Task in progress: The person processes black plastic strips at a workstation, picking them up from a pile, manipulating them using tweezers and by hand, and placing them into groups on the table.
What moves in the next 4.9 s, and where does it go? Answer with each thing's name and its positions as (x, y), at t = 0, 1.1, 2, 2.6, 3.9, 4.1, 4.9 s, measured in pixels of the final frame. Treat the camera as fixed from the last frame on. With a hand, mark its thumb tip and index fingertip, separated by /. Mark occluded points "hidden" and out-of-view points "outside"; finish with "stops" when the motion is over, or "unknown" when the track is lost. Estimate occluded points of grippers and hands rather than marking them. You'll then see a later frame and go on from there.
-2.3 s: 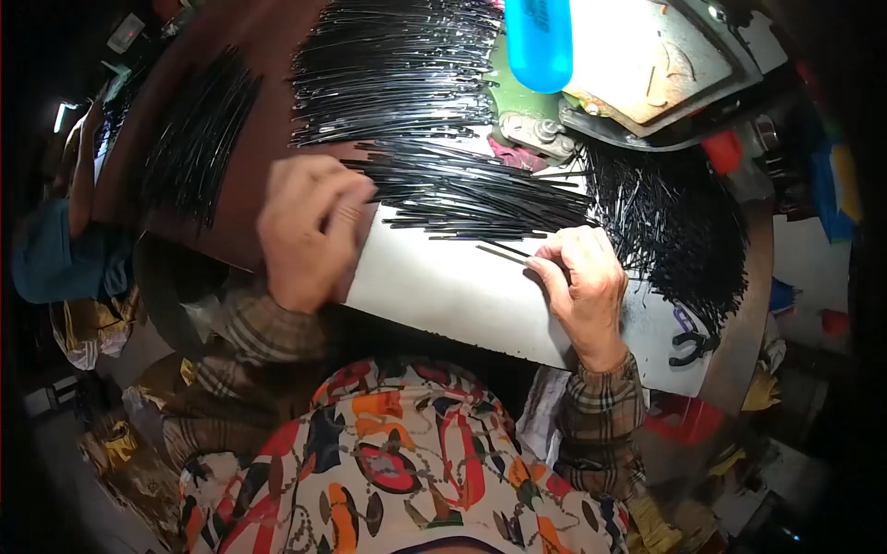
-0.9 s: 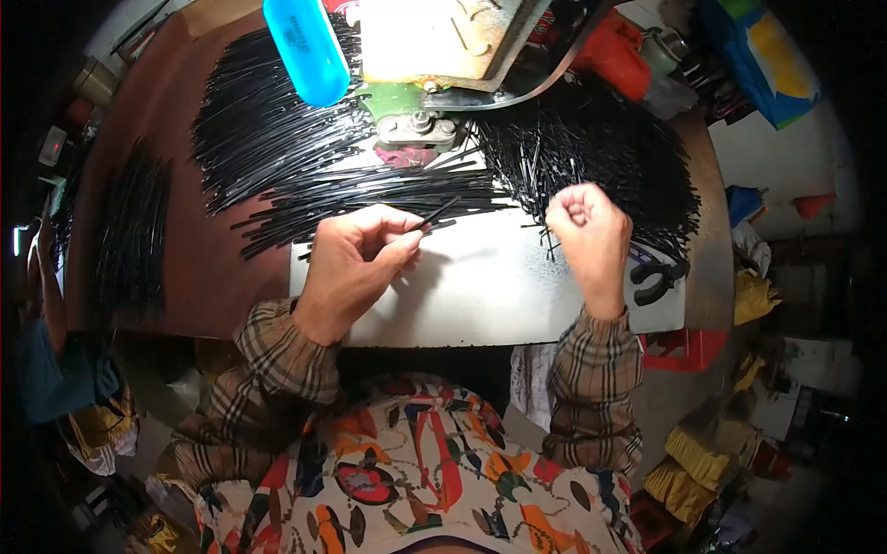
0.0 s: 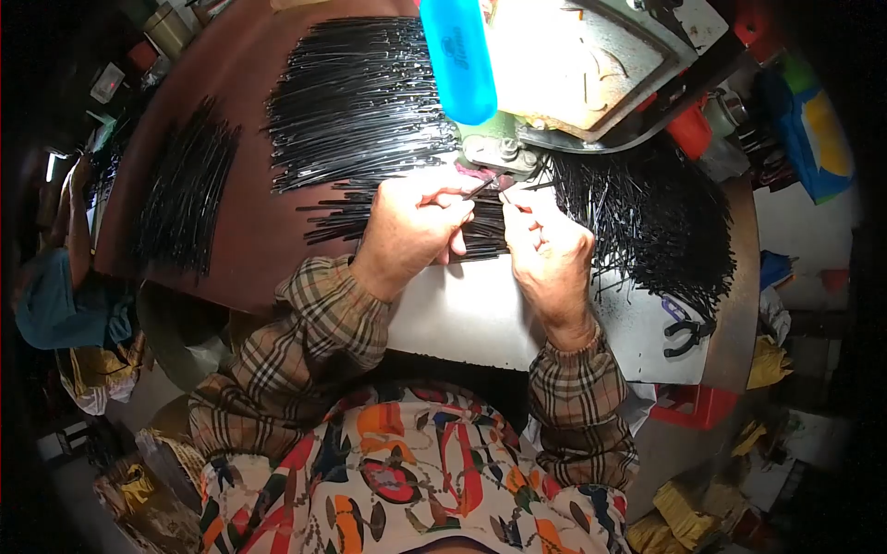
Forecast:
short black strip: (468, 194) (476, 176) (488, 160) (494, 159) (494, 223) (512, 227) (501, 254)
left hand: (471, 209)/(478, 189) (463, 183)/(477, 164) (469, 163)/(495, 140) (472, 159)/(486, 145) (482, 233)/(486, 211) (439, 198)/(443, 184) (405, 140)/(411, 132)
right hand: (515, 212)/(515, 204) (518, 193)/(515, 189) (525, 170)/(520, 159) (530, 166)/(527, 160) (520, 225)/(511, 209) (518, 216)/(510, 215) (499, 221)/(488, 210)

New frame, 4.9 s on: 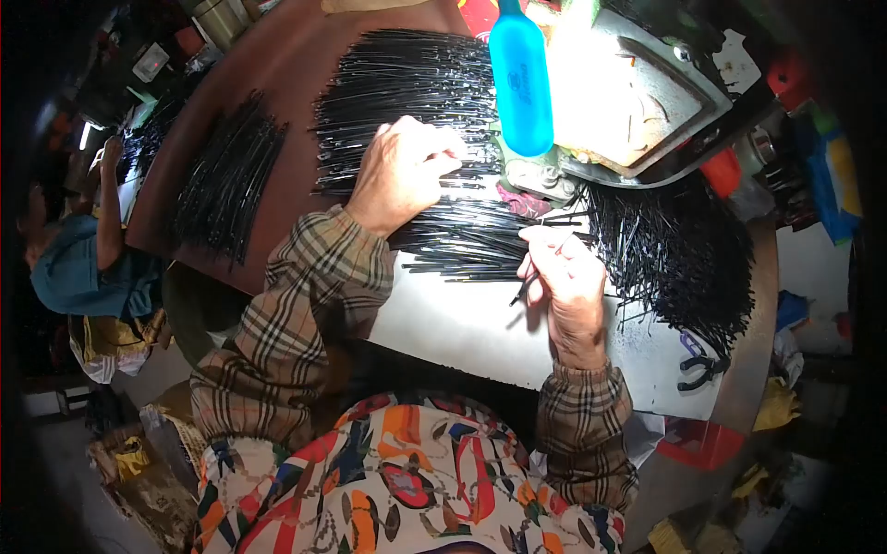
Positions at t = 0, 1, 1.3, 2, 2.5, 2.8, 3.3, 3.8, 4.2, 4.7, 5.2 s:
short black strip: (534, 277) (564, 221) (564, 221) (565, 211) (562, 213) (561, 213) (570, 219) (574, 202) (558, 215) (568, 206) (566, 195)
long black ribbed strip: (446, 161) (523, 194) (524, 196) (529, 190) hidden hidden hidden hidden (503, 197) (522, 197) (527, 188)
left hand: (453, 158)/(459, 150) (525, 193)/(530, 194) (531, 199)/(535, 193) (519, 192)/(536, 173) (515, 194)/(540, 171) (516, 200)/(538, 174) (511, 202)/(545, 174) (519, 202)/(542, 180) (483, 203)/(479, 211) (509, 200)/(517, 192) (520, 190)/(520, 186)
right hand: (536, 245)/(526, 234) (542, 215)/(533, 211) (545, 214)/(535, 210) (559, 200)/(545, 188) (557, 199)/(546, 186) (554, 201)/(546, 187) (564, 200)/(553, 190) (556, 205)/(544, 200) (569, 206)/(561, 204) (572, 203)/(570, 200) (576, 196)/(570, 195)

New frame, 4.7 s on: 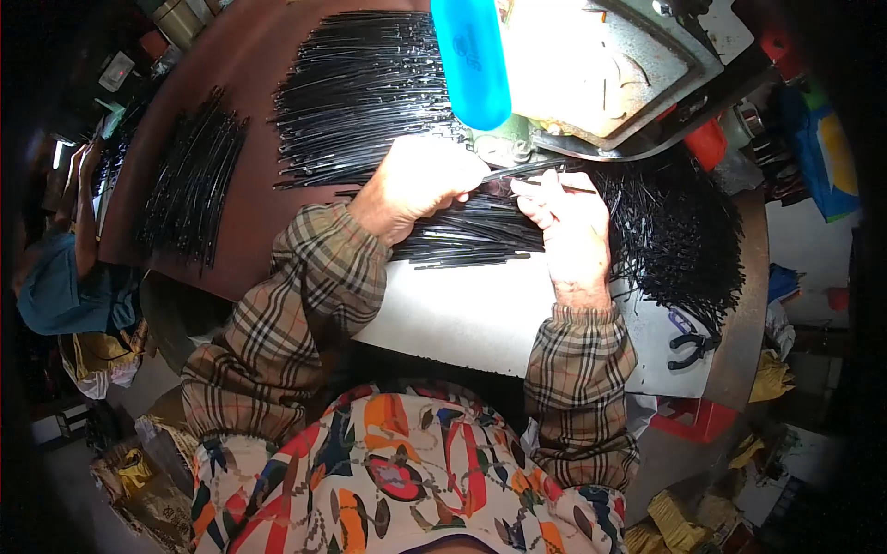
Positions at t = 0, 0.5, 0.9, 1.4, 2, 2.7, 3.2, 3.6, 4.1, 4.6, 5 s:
long black ribbed strip: (492, 176) (496, 166) (499, 163) (502, 160) (506, 157) (450, 268) (471, 267) (469, 251) (478, 200) (482, 198) (488, 190)
thin black wire rod: hidden hidden hidden hidden hidden hidden (657, 261) (549, 197) (500, 273) (495, 275) (493, 271)
left hand: (477, 180)/(486, 171) (488, 169)/(489, 164) (500, 139)/(497, 149) (495, 124)/(498, 145) (489, 143)/(486, 144) (445, 200)/(451, 195) (499, 225)/(501, 203) (507, 202)/(509, 181) (501, 193)/(505, 172) (506, 194)/(512, 174) (512, 190)/(518, 175)
right hand: (548, 179)/(545, 176) (551, 172)/(546, 171) (561, 157)/(553, 149) (556, 162)/(550, 151) (571, 176)/(566, 173) (677, 305)/(683, 300) (660, 265)/(665, 259) (566, 214)/(568, 209) (515, 182)/(512, 191) stops

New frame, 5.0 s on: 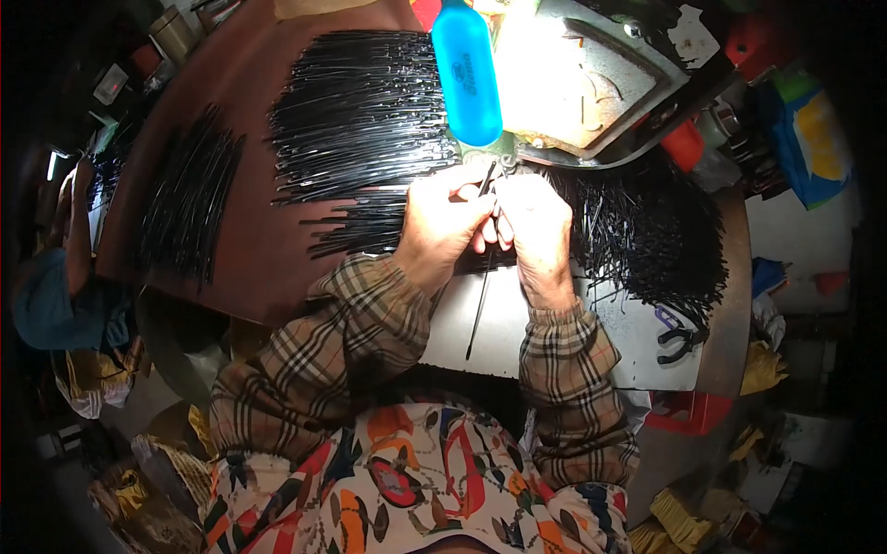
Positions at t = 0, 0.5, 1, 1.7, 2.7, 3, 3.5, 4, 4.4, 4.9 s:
long black ribbed strip: (478, 201) (488, 191) (464, 231) (466, 227) (461, 233) (468, 231) (474, 228) (347, 185) (207, 202) hidden
thin black wire rod: (485, 276) (491, 268) (498, 275) (469, 257) (476, 261) (487, 264) (479, 265) hidden hidden hidden
left hand: (500, 200)/(505, 186) (504, 184)/(512, 164) (485, 207)/(492, 205) (472, 234)/(477, 230) (475, 222)/(483, 217) (480, 224)/(492, 221) (488, 236)/(489, 227) (338, 218)/(341, 191) (214, 231)/(212, 201) (408, 292)/(404, 283)
right hand: (506, 190)/(501, 197) (520, 175)/(503, 180) (522, 189)/(501, 173) (519, 183)/(505, 182) (518, 173)/(498, 169) (525, 175)/(503, 181) (523, 177)/(506, 190) (490, 192)/(473, 188) (491, 199)/(482, 193) (482, 286)/(492, 271)

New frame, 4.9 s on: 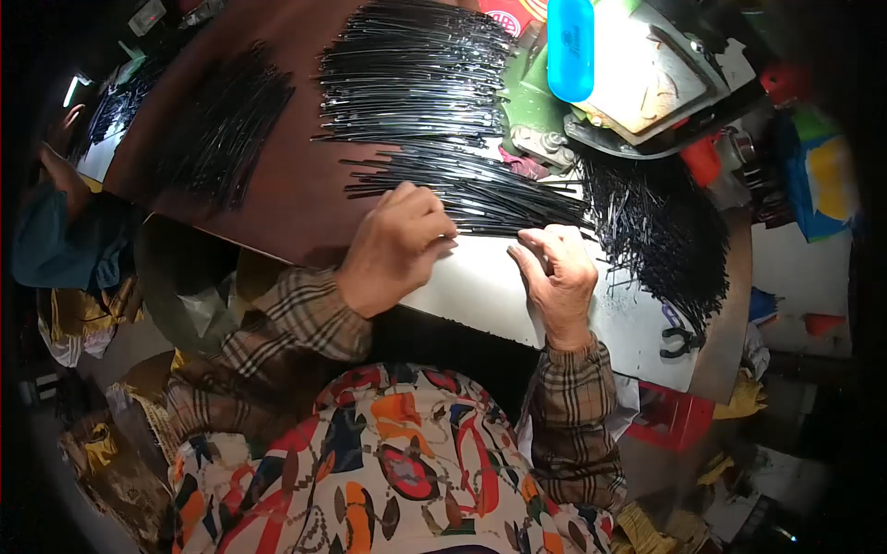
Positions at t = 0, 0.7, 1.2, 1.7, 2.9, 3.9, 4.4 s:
left hand: (446, 244)/(446, 232) (482, 229)/(479, 221) (471, 223)/(478, 226) (476, 232)/(487, 230) outside (316, 336)/(304, 332) (308, 331)/(295, 325)
right hand: (516, 251)/(529, 238) (525, 250)/(530, 248) (539, 244)/(549, 246) (619, 283)/(621, 283) (509, 345)/(515, 339) (520, 375)/(526, 365) (615, 315)/(622, 308)

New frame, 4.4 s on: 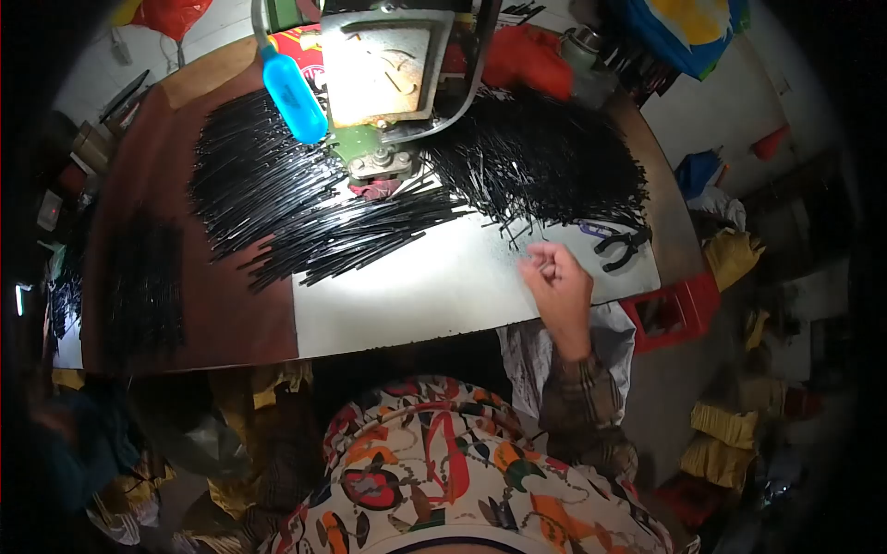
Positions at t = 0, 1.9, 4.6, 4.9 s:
left hand: (303, 415)/(291, 415) (321, 299)/(307, 301) (323, 298)/(307, 296) (320, 292)/(311, 292)
right hand: (521, 264)/(527, 254) (523, 217)/(526, 210) (486, 236)/(492, 226) (501, 242)/(506, 232)

